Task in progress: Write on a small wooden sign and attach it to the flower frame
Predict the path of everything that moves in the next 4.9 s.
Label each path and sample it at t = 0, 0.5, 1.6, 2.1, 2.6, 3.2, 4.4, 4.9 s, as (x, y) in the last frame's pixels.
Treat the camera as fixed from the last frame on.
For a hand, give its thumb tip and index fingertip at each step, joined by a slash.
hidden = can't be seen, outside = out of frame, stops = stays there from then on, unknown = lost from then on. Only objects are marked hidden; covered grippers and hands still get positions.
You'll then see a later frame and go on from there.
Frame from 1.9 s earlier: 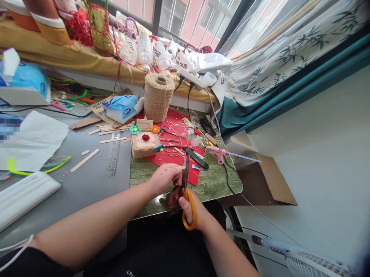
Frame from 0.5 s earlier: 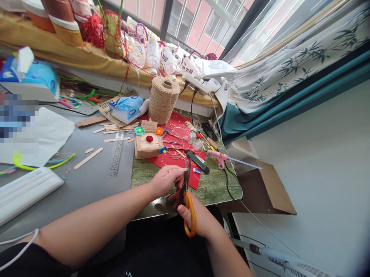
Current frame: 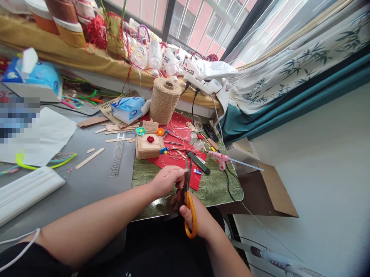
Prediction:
orange-handled scissors: (188, 198) (189, 197) (192, 193) (207, 187) (204, 186) (185, 198) stops
small wooden stick piece: (183, 170) (183, 169) (183, 170) (187, 186) (186, 173) (177, 165) stops
left hand: (184, 172)/(180, 186) (185, 171)/(182, 186) (184, 172)/(183, 185) (189, 188)/(186, 202) (190, 175)/(184, 185) (179, 165)/(180, 176) stops
right hand: (180, 208)/(176, 201) (179, 195)/(179, 205) (183, 192)/(184, 202) (192, 187)/(190, 189) (188, 183)/(186, 187) (175, 209)/(173, 201) (178, 197)/(173, 203) (179, 196)/(171, 202)

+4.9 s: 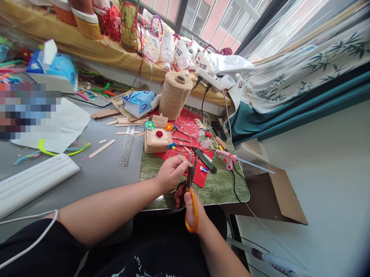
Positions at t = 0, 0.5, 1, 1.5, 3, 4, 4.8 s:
right hand: (186, 191)/(178, 197) (183, 191)/(179, 196) (184, 193)/(176, 193) (186, 191)/(178, 194) (191, 187)/(188, 194) (190, 196)/(184, 198) (189, 193)/(184, 198)

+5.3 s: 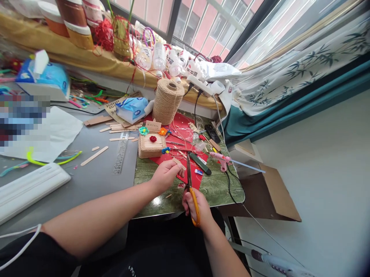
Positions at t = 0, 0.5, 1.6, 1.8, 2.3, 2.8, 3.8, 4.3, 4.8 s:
orange-handled scissors: (191, 191) (212, 184) (212, 183) (201, 183) stops
small wooden stick piece: (180, 164) (191, 177) (194, 183) (193, 183) (198, 188) (195, 186) (195, 192) (191, 192) (201, 186)
white sandpaper sheet with printed back: (115, 110) (115, 110) (115, 110) (115, 110) (115, 110) (115, 110) (117, 109) (103, 45) (165, 185)
left hand: (182, 165)/(182, 176) (194, 178)/(189, 188) (195, 182)/(191, 187) (193, 178)/(191, 187) (195, 190)/(196, 189) (192, 183)/(191, 180) (117, 109)/(108, 102) (89, 53)/(87, 53) (167, 240)/(168, 241)
right hand: (185, 192)/(185, 199) (197, 183)/(196, 184) (200, 183)/(199, 186) (200, 188)/(204, 186) (203, 192)/(204, 182) (201, 190)/(201, 186) (194, 197)/(194, 193) (192, 197)/(191, 192) (200, 192)/(202, 182)

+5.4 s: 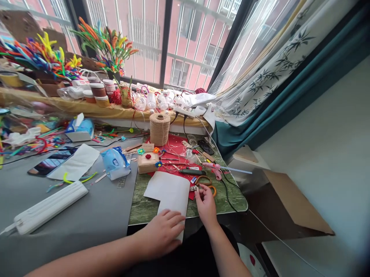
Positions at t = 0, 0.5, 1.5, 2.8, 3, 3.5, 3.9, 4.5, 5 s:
small wooden stick piece: (196, 189) (194, 185) (189, 188) (186, 189) (186, 189) (184, 182) (193, 181) (192, 183) (185, 188)
left hand: (180, 243)/(184, 227) (174, 223)/(180, 203) (185, 218)/(188, 201) stops
right hand: (196, 191)/(198, 186) (197, 193)/(196, 194) (189, 184)/(188, 186) (187, 190)/(186, 192) (186, 189)/(186, 191) (186, 184)/(185, 186) (193, 181)/(193, 182) (193, 182)/(191, 181) (186, 188)/(184, 189)

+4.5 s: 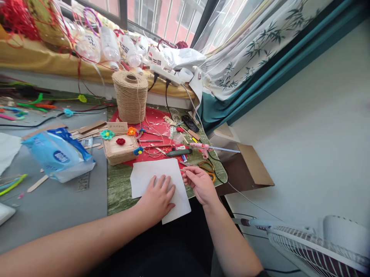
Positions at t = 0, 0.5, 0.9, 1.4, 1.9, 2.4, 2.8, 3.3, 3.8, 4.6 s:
small wooden stick piece: (185, 171) (174, 174) (172, 173) (174, 174) (178, 181) (177, 180) (184, 189) (190, 183) (177, 183) (168, 166)
left hand: (176, 204)/(175, 186) (175, 205)/(174, 186) (175, 205)/(174, 187) (175, 205)/(175, 187) (175, 206)/(174, 187) (175, 206)/(175, 187) (175, 206)/(175, 187) (175, 202)/(175, 187) (176, 186)/(176, 183) (171, 196)/(170, 184)
right hand: (186, 171)/(183, 169) (174, 173)/(172, 175) (173, 175)/(172, 176) (174, 174)/(175, 176) (176, 177)/(176, 179) (176, 178)/(177, 180) (184, 186)/(184, 189) (190, 183)/(189, 178) (180, 185)/(180, 182) (168, 165)/(167, 167)

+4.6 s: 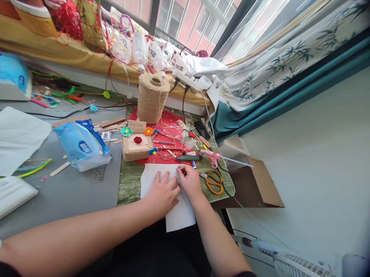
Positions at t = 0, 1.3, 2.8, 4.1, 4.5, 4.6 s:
small wooden stick piece: (179, 169) (200, 175) (194, 169) (178, 167) (177, 171) (177, 171)
left hand: (179, 200)/(179, 187) (179, 200)/(181, 185) (185, 190)/(184, 188) (176, 196)/(176, 190) stops
right hand: (179, 169)/(178, 170) (204, 171)/(200, 172) (194, 171)/(188, 173) (181, 169)/(177, 170) stops

